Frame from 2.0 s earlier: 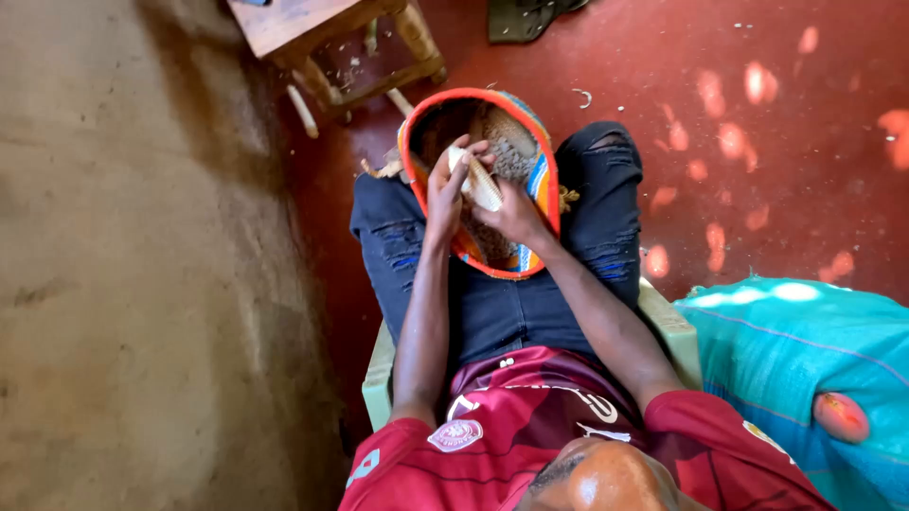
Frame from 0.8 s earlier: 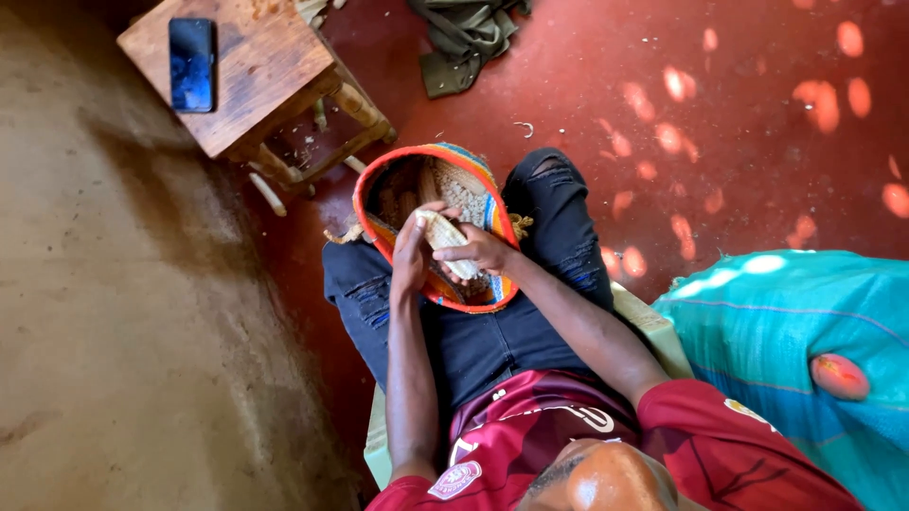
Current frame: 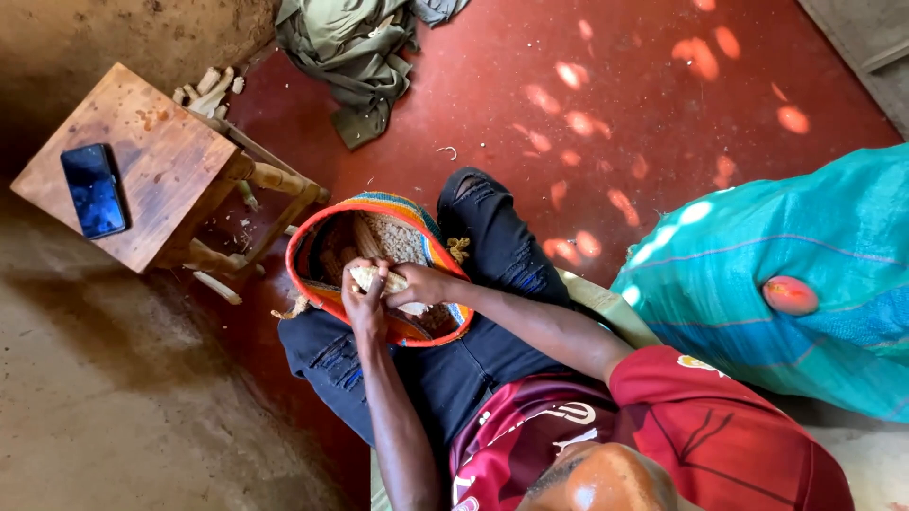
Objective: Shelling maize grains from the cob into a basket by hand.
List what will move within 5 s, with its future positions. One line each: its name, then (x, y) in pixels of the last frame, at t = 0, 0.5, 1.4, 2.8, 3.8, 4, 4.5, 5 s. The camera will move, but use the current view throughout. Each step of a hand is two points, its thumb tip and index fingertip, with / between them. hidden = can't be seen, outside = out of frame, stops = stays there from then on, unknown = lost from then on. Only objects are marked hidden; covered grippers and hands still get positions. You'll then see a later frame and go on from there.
white maize cob: (388, 287) (391, 290) (388, 288) (392, 294) (372, 298) (374, 300) (368, 286) (354, 283)
left hand: (384, 271)/(369, 262) (362, 267)/(366, 262) (365, 275)/(362, 253) (353, 266)/(381, 263) (328, 275)/(359, 269) (330, 274)/(363, 272) (319, 259)/(350, 258) (306, 257)/(336, 258)
right hand: (381, 304)/(382, 294) (379, 302)/(383, 293) (373, 297)/(379, 297) (358, 267)/(361, 281) (363, 291)/(378, 296) (370, 282)/(386, 298) (371, 284)/(377, 289) (368, 285)/(366, 288)

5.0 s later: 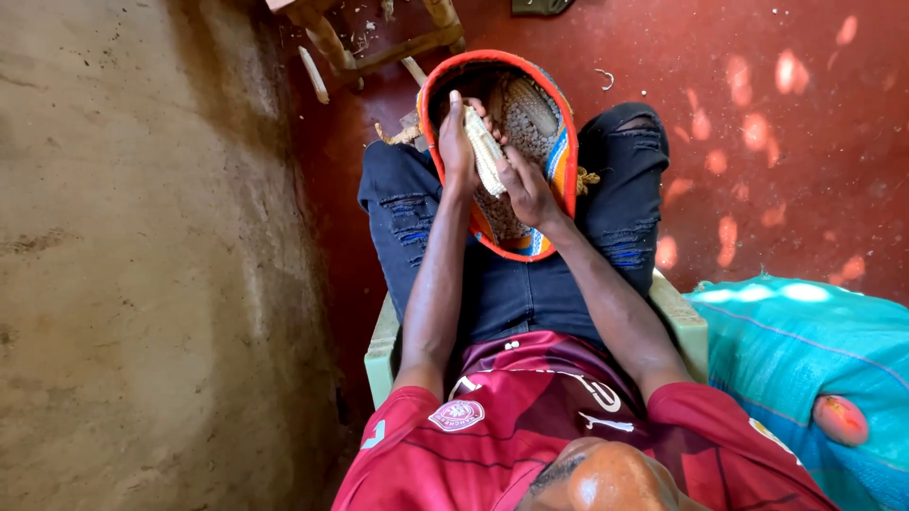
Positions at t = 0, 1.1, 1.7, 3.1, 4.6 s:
white maize cob: (483, 150) (497, 179) (501, 186) (486, 156) (476, 131)
left hand: (454, 94)/(481, 114) (483, 130)/(513, 121) (493, 132)/(513, 136) (457, 105)/(480, 112) (461, 100)/(484, 114)
right hand: (499, 162)/(489, 163) (488, 146)/(488, 154) (494, 150)/(489, 137) (479, 165)/(494, 144) (512, 136)/(501, 153)

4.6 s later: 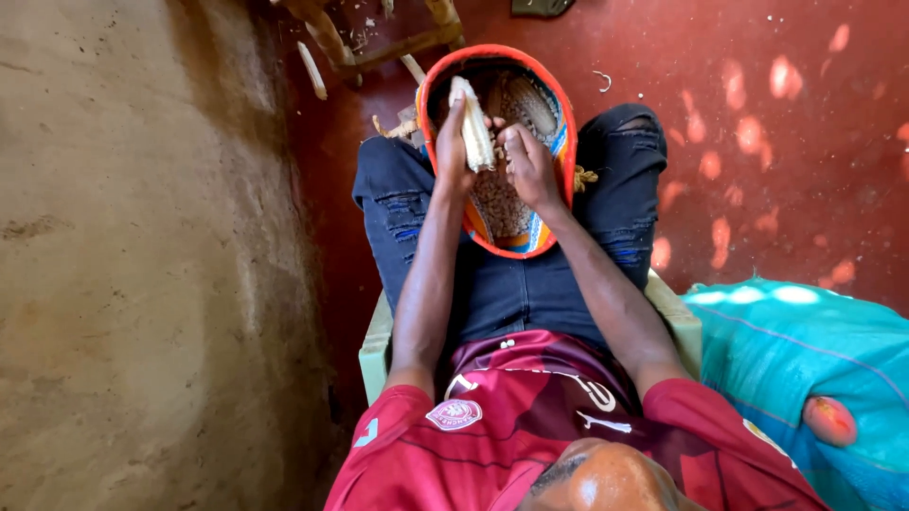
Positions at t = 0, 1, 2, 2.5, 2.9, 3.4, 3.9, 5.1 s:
white maize cob: (474, 126) (485, 159) (482, 157) (486, 150) (481, 148) (485, 151) (493, 159) (502, 173)
left hand: (460, 94)/(483, 109) (466, 116)/(483, 121) (451, 112)/(473, 122) (451, 104)/(474, 113) (449, 102)/(471, 112) (464, 103)/(481, 111) (474, 108)/(494, 117) (501, 118)/(515, 127)
right hand: (511, 131)/(500, 148) (497, 139)/(487, 158) (500, 145)/(486, 171) (508, 143)/(491, 156) (506, 154)/(499, 174) (507, 152)/(509, 175) (511, 143)/(501, 162) (494, 132)/(484, 138)

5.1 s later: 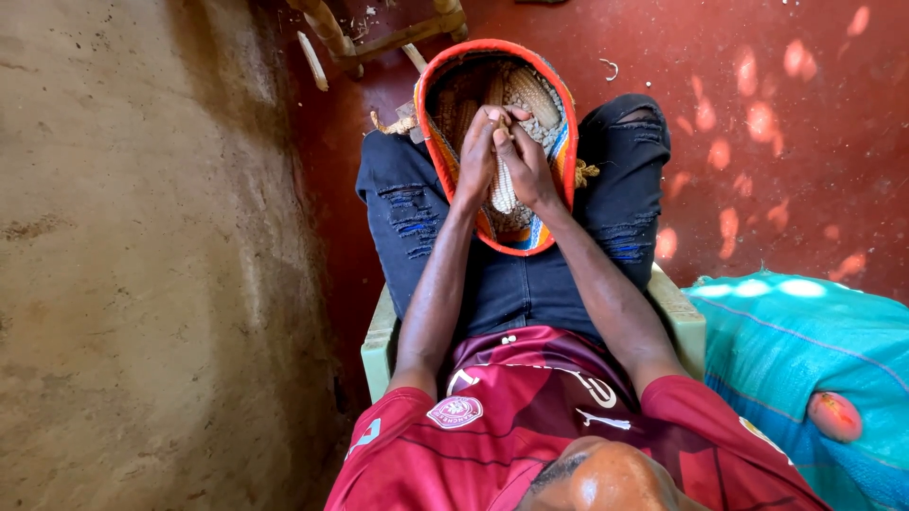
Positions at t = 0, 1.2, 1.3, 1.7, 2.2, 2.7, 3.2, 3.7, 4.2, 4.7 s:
white maize cob: (503, 169) (490, 154) (492, 153) (488, 147) (484, 144) (485, 151) (483, 152) (487, 150) (491, 157) (494, 161)
left hand: (501, 113)/(516, 122) (468, 104)/(479, 109) (470, 103)/(480, 107) (466, 93)/(478, 100) (462, 89)/(474, 97) (463, 99)/(474, 92) (460, 99)/(469, 99) (463, 99)/(487, 96) (475, 103)/(500, 106) (480, 107)/(506, 118)
right hand: (493, 128)/(484, 133) (510, 135)/(507, 162) (507, 138)/(502, 159) (513, 142)/(500, 153) (509, 147)/(497, 142) (479, 169)/(490, 138) (499, 149)/(497, 135) (503, 143)/(492, 155) (495, 141)/(485, 139) (506, 122)/(488, 134)

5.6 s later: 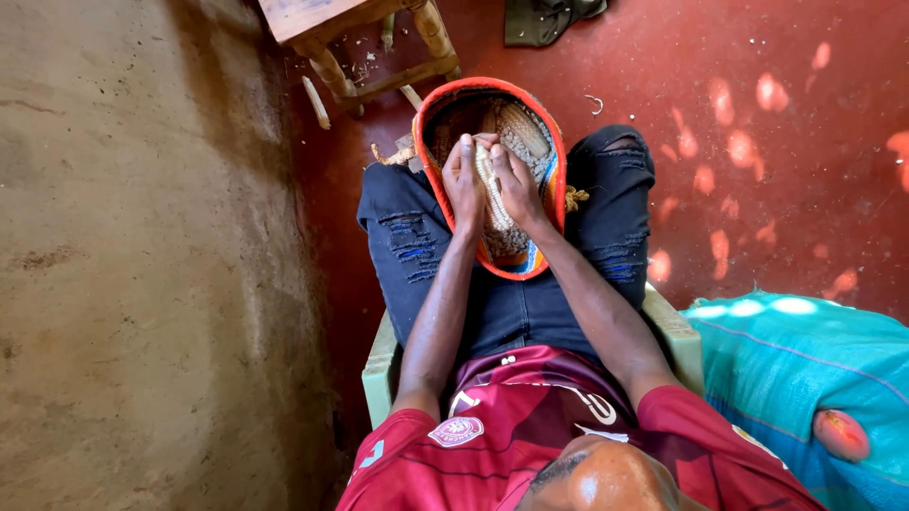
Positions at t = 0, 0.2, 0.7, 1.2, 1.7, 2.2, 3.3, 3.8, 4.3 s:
white maize cob: (490, 185) (479, 179) (480, 184) (480, 181) (477, 160) (482, 159) (480, 163) (480, 171) (485, 179)
left hand: (469, 136)/(494, 144) (447, 138)/(475, 150) (444, 131)/(472, 147) (439, 127)/(468, 144) (445, 112)/(465, 108) (465, 130)/(480, 124) (458, 130)/(489, 134) (463, 134)/(493, 142) (477, 145)/(503, 142)
right hand: (493, 138)/(482, 166) (481, 165)/(468, 164) (484, 179)/(484, 192) (499, 175)/(493, 192) (495, 176)/(492, 168) (511, 166)/(497, 166) (499, 173)/(486, 171) (489, 175)/(477, 175) (497, 159)/(489, 173)

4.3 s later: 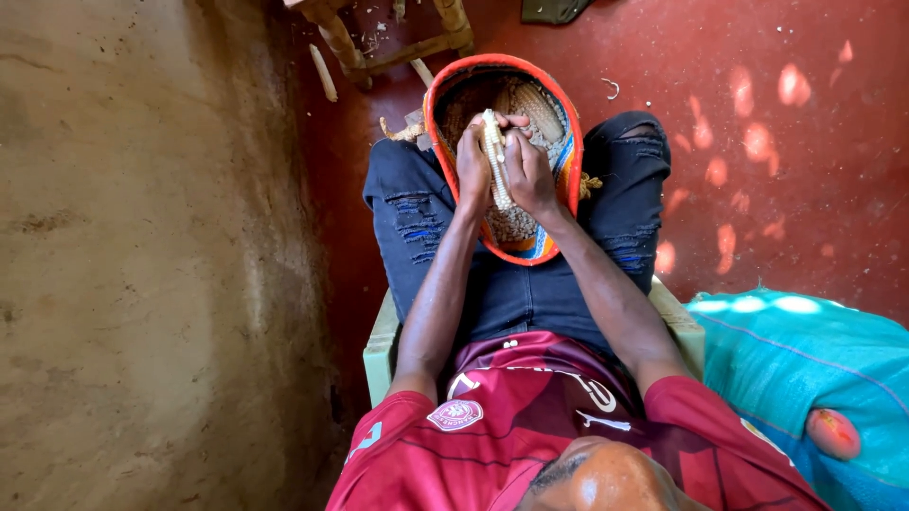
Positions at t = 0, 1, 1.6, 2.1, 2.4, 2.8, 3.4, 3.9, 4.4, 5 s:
left hand: (492, 123)/(520, 121) (503, 131)/(522, 112) (493, 124)/(507, 126) (484, 126)/(501, 123) (493, 118)/(512, 130) (471, 111)/(491, 132) (458, 92)/(477, 116) (464, 97)/(477, 119) (469, 106)/(480, 120) (459, 107)/(469, 114)
right hand: (511, 139)/(501, 154) (506, 124)/(491, 132) (498, 131)/(490, 132) (495, 140)/(491, 134) (514, 130)/(498, 140) (502, 142)/(495, 160) (494, 163)/(487, 144) (508, 148)/(506, 178) (499, 162)/(495, 173) (499, 164)/(497, 158)

